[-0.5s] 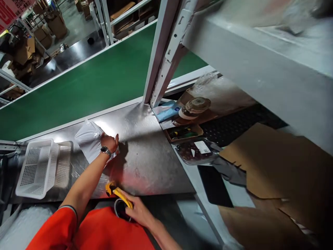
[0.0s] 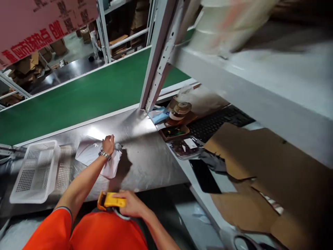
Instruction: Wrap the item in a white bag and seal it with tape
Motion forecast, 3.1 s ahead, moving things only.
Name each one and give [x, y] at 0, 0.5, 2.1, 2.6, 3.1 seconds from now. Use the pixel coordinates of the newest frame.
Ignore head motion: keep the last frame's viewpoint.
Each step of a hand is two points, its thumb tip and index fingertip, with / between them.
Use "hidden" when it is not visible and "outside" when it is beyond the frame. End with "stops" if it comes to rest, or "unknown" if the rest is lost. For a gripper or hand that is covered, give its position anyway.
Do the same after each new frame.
red box in white plastic bag: [98, 156] [102, 161] [100, 160] [105, 139] [108, 141]
yellow tape dispenser: [114, 203] [128, 190] [131, 164] [132, 146] [135, 159]
left hand: [111, 135]/[113, 139] [87, 149]/[84, 140] [74, 150]/[83, 150] [89, 134]/[83, 129] [102, 145]/[107, 134]
right hand: [120, 211]/[111, 202] [134, 199]/[130, 184] [137, 173]/[132, 165] [135, 148]/[134, 148] [136, 163]/[134, 160]

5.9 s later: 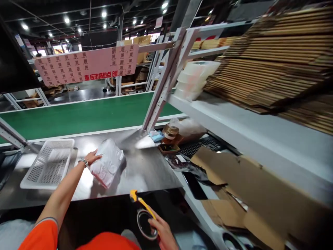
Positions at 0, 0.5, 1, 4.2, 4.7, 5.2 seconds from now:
red box in white plastic bag: [107, 162] [112, 168] [115, 164] [128, 133] [128, 135] [115, 162]
yellow tape dispenser: [144, 215] [140, 199] [136, 184] [142, 168] [124, 163] [154, 164]
left hand: [101, 157]/[99, 151] [115, 177]/[112, 165] [118, 170]/[118, 173] [141, 140]/[136, 138] [144, 138]/[139, 137] [116, 183]/[114, 175]

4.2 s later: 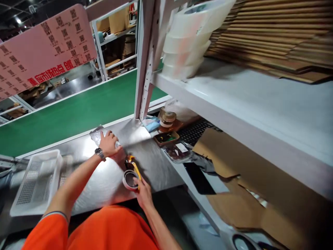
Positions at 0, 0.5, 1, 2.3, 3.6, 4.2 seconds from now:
red box in white plastic bag: [106, 140] [106, 142] [101, 172] [102, 175] [92, 178] [101, 182]
yellow tape dispenser: [132, 174] [111, 171] [146, 164] [138, 156] stops
printed shipping label: hidden hidden hidden [50, 184] [90, 176] [109, 186]
left hand: [122, 146]/[117, 143] [124, 143]/[120, 141] [101, 199]/[101, 188] [52, 189]/[49, 187] [93, 189]/[96, 188] [117, 199]/[117, 196]
right hand: [131, 181]/[130, 175] [110, 175]/[106, 169] [138, 171]/[141, 162] [94, 173]/[104, 162] [94, 190]/[95, 189] [119, 206]/[118, 202]

